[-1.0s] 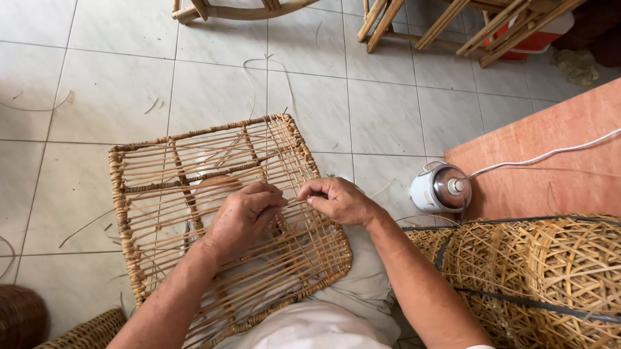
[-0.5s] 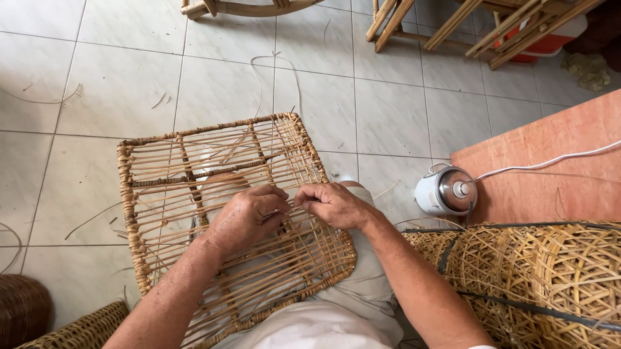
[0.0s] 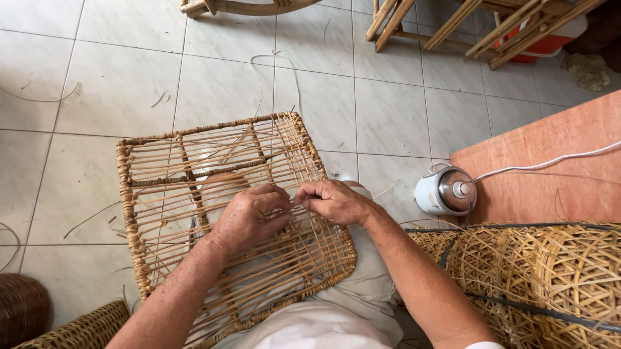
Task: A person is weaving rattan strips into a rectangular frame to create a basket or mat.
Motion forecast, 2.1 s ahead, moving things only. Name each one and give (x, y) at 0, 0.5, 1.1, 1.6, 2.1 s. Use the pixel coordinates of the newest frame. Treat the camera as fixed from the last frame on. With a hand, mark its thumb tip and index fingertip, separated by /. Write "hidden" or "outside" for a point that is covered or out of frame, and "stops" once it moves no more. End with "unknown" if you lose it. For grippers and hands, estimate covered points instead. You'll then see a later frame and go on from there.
right hand: (304, 202)/(298, 208) (300, 206)/(297, 215) (299, 206)/(299, 213) (296, 212)/(294, 217) (285, 216)/(285, 217)

